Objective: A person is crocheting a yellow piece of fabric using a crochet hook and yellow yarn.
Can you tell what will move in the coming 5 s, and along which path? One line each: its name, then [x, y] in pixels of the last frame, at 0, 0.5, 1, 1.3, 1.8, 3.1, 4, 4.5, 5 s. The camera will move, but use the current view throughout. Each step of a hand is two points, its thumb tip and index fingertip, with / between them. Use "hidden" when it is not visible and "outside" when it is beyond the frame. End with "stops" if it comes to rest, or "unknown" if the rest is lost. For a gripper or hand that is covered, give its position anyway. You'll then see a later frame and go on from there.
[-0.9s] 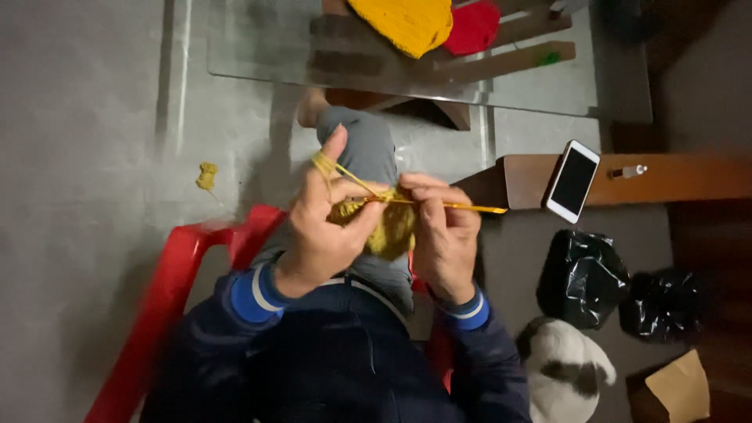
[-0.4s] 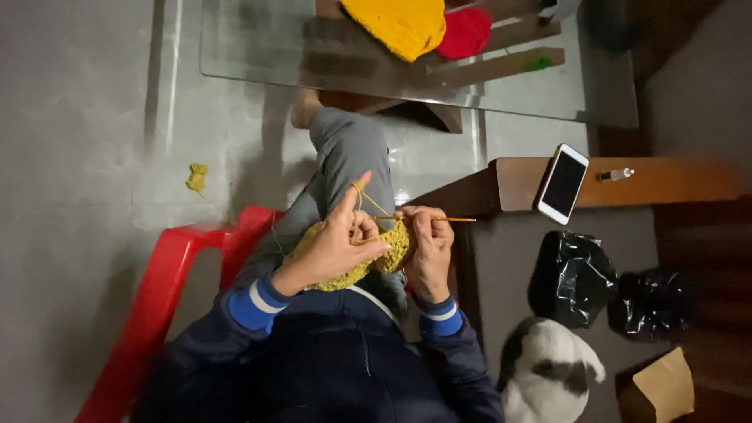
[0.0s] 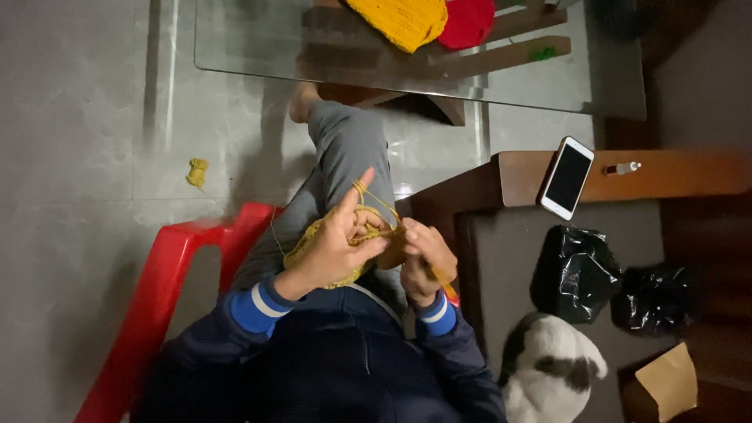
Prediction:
orange-gold crochet hook: [428, 264] [411, 256] [426, 226] [434, 229] [410, 270] [418, 243] [426, 256] [437, 254] [443, 253]
left hand: [384, 244]/[368, 171] [387, 242]/[367, 168] [377, 249]/[376, 186] [377, 248]/[381, 194] [392, 249]/[387, 188] [397, 249]/[391, 192] [394, 243]/[352, 167] [383, 249]/[363, 163] [380, 246]/[373, 172]
right hand: [404, 242]/[402, 231] [391, 235]/[393, 224] [438, 219]/[420, 222] [438, 223]/[424, 229] [384, 251]/[392, 246] [401, 235]/[395, 232] [407, 243]/[406, 231] [419, 245]/[410, 234] [435, 246]/[425, 244]

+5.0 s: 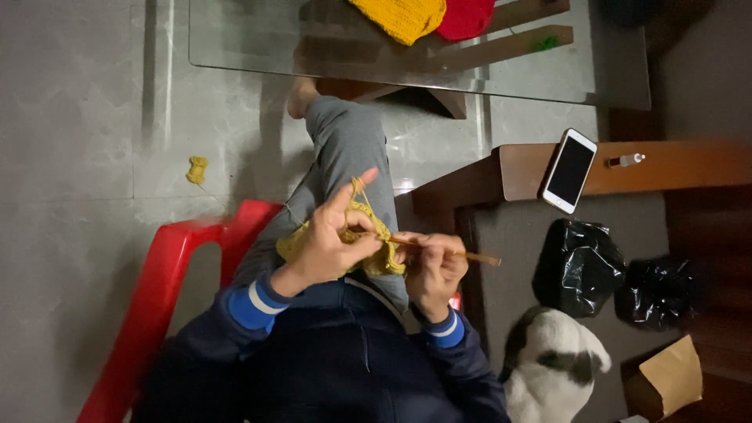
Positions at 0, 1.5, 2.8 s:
orange-gold crochet hook: [442, 250] [441, 265] [415, 248]
left hand: [378, 243]/[370, 168] [381, 248]/[384, 182] [383, 241]/[374, 173]
right hand: [434, 243]/[424, 241] [431, 261]/[421, 251] [419, 285]/[405, 231]

